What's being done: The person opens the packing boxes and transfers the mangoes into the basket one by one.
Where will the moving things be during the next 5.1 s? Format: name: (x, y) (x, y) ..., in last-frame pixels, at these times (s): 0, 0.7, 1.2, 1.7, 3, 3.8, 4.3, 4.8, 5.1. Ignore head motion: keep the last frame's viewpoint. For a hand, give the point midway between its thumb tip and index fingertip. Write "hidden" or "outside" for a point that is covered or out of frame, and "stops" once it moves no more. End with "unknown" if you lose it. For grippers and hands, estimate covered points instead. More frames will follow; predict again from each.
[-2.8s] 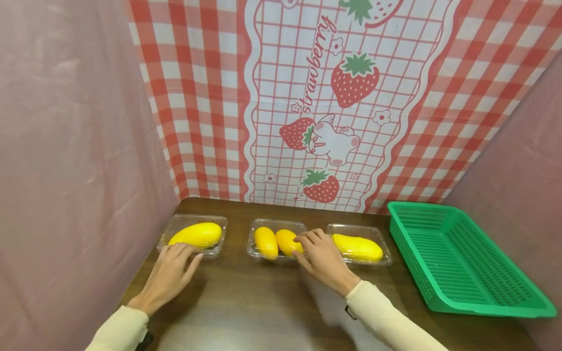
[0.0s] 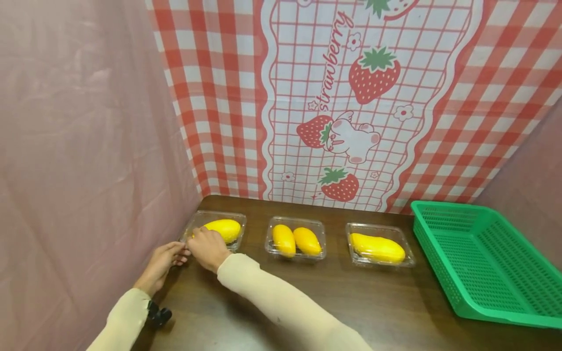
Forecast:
right hand: (199, 242) (188, 250) (186, 245) (189, 242) (192, 244) (222, 246) (230, 247) (230, 242) (232, 241)

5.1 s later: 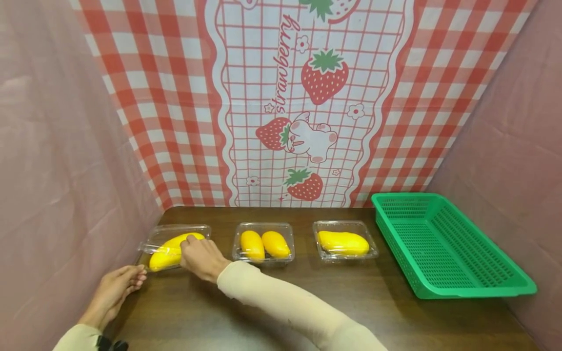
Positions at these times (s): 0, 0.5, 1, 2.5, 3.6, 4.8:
right hand: (195, 252) (193, 238) (199, 230) (215, 214) (218, 228) (217, 234)

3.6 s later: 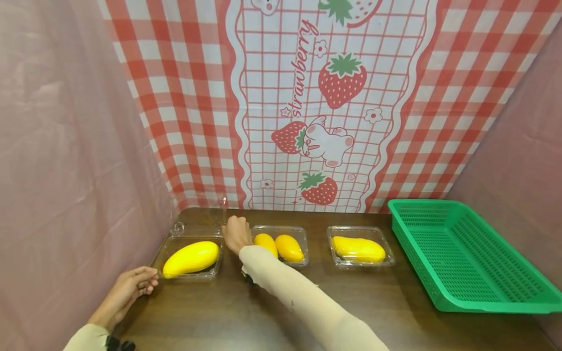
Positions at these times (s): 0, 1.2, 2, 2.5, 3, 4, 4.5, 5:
right hand: (233, 230) (231, 235) (210, 254) (204, 264) (207, 256) (210, 261) (208, 261) (209, 256)

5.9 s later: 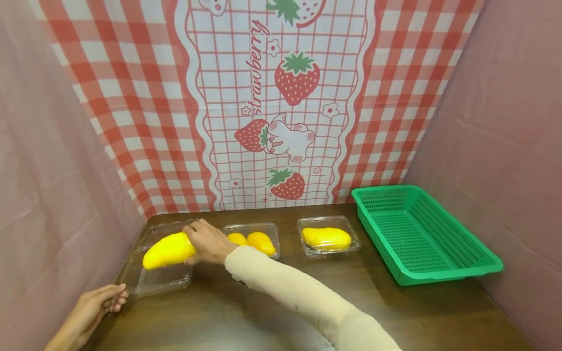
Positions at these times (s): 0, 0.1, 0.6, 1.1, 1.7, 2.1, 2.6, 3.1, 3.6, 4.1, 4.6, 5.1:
large yellow mango: (171, 250) (173, 248) (187, 239) (202, 232) (215, 225) (227, 223) (244, 218) (258, 215) (275, 210) (290, 204) (304, 203) (318, 199)
right hand: (192, 246) (194, 244) (206, 237) (220, 231) (234, 225) (245, 223) (260, 219) (274, 216) (290, 212) (304, 207) (316, 207) (332, 203)

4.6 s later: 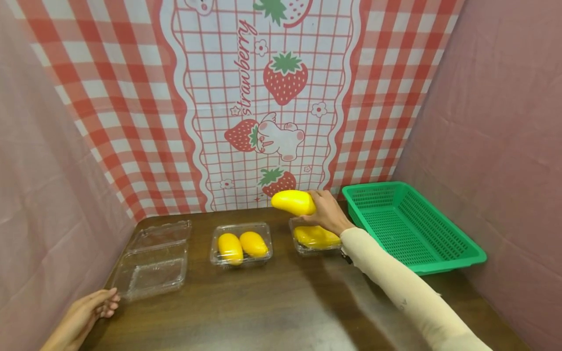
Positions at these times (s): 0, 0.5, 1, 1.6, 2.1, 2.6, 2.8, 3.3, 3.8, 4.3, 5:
large yellow mango: (295, 202) (309, 198) (322, 195) (333, 193) (343, 189) (357, 188) (362, 191) (370, 200) (374, 211) (376, 219) (377, 221)
right hand: (308, 205) (322, 201) (335, 200) (346, 198) (356, 194) (368, 196) (373, 200) (382, 209) (383, 215) (383, 222) (384, 224)

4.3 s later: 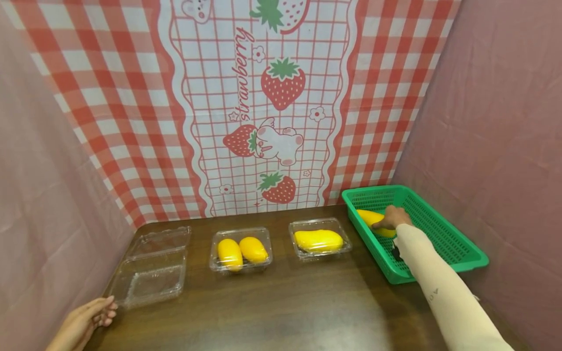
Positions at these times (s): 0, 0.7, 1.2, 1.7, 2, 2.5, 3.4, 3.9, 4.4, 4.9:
clear plastic clamshell box: (155, 268) (154, 268) (155, 267) (154, 263) (154, 251) stops
left hand: (124, 299) (123, 300) (121, 299) (117, 295) (125, 296) (154, 295) (188, 286) (200, 282) (210, 277) (219, 273)
right hand: (383, 225) (384, 227) (382, 221) (366, 211) (354, 209) (328, 214) (286, 230) (266, 244) (246, 252) (228, 264)

